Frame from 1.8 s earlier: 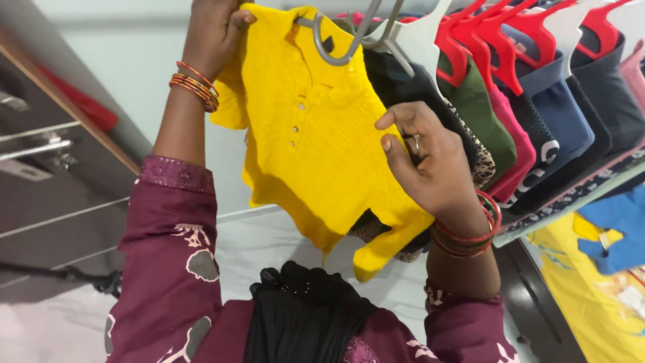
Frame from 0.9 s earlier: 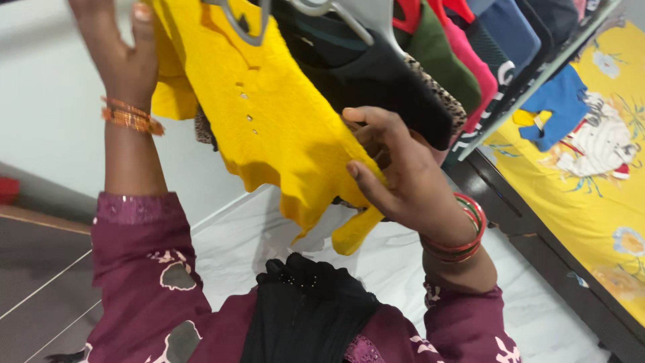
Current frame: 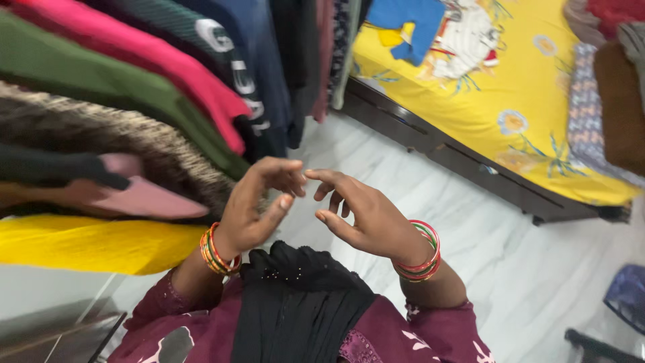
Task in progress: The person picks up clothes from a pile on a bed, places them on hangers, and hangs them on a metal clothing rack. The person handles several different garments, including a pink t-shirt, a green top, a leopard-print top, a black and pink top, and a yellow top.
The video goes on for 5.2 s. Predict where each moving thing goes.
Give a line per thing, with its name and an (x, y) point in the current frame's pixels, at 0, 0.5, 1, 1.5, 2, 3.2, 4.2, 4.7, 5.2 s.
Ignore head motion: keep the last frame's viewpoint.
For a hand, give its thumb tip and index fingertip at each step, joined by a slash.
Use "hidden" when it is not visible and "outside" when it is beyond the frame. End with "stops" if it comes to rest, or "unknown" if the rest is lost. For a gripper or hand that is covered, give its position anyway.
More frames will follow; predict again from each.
bunch of blue and yellow shirts on hangers: (405, 20) (405, 20) (405, 20) (405, 20) (405, 20) (405, 20) outside outside outside
left hand: (291, 198)/(297, 163) (378, 137)/(385, 117) (402, 73)/(409, 58) (404, 48)/(406, 34) (431, 15)/(430, 2) outside outside outside outside
right hand: (317, 217)/(311, 172) (402, 173)/(401, 152) (423, 97)/(422, 89) (428, 65)/(427, 61) (447, 34)/(445, 31) (436, 29)/(435, 31) (439, 0)/outside outside (448, 12)/(458, 12)

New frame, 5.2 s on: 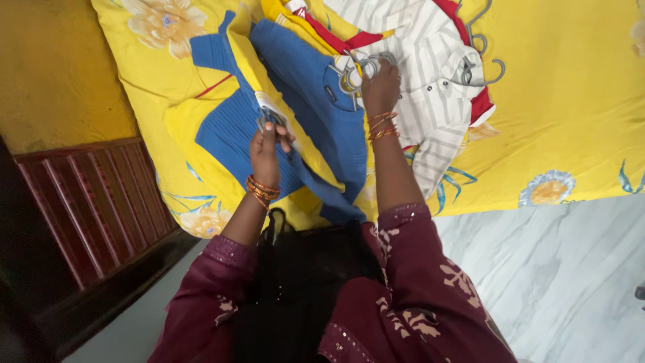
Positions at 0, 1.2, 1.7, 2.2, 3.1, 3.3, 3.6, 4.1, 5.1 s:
yellow buttoned top on hanger: hidden hidden (323, 91) (323, 91) (282, 139) (249, 172) (242, 222) (383, 262) (542, 226)
bunch of blue and yellow shirts on hangers: (267, 126) (268, 122) (262, 111) (262, 117) (211, 164) (189, 180) (156, 202) (102, 230) (259, 111)
left hand: (268, 123)/(285, 131) (269, 132)/(278, 139) (268, 131)/(276, 126) (251, 137)/(261, 141) (156, 198)/(171, 198) (128, 212)/(142, 210) (46, 250)/(69, 243) outside (341, 60)/(335, 65)
right hand: (365, 76)/(380, 62) (376, 66)/(382, 61) (275, 143)/(269, 125) (376, 70)/(389, 68) (312, 97)/(316, 84) (299, 118)/(301, 99) (316, 152)/(316, 131) (545, 231)/(532, 234) outside

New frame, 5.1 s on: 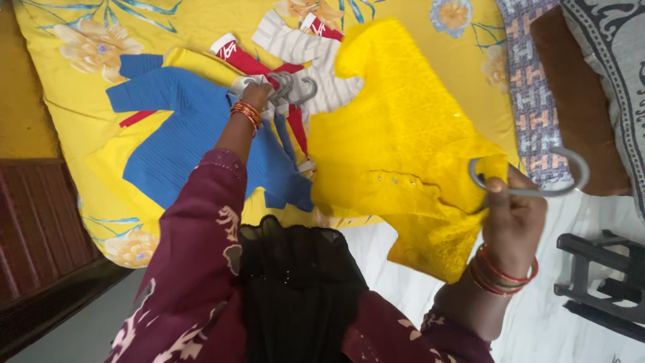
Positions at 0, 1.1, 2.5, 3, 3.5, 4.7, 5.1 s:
yellow buttoned top on hanger: (403, 161) (324, 362) outside outside outside outside outside
bunch of blue and yellow shirts on hangers: (197, 131) (216, 150) stops
left hand: (270, 84)/(266, 90) (303, 291)/(296, 283) outside outside outside outside outside
right hand: (495, 177)/(484, 169) (366, 304)/(359, 283) outside outside outside outside outside

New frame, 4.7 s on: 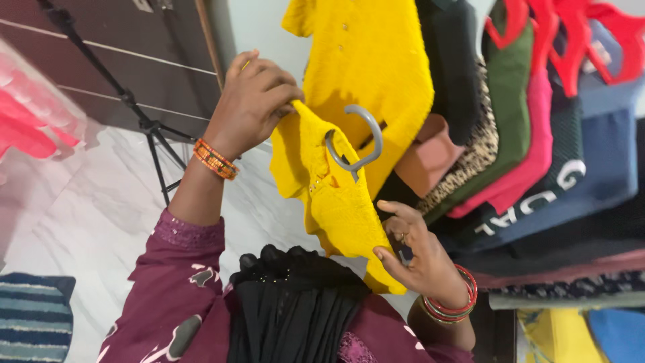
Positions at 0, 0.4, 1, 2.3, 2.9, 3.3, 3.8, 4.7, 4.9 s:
yellow buttoned top on hanger: (328, 197) (313, 144) (318, 52) (357, 42) (357, 42) hidden hidden hidden hidden
left hand: (292, 110)/(297, 99) (286, 33)/(290, 20) outside (369, 159)/(395, 149) (527, 345)/(554, 350) outside outside outside outside
right hand: (378, 250)/(390, 210) (353, 182)/(371, 177) (343, 47)/(349, 15) (391, 212)/(436, 176) outside outside outside outside outside

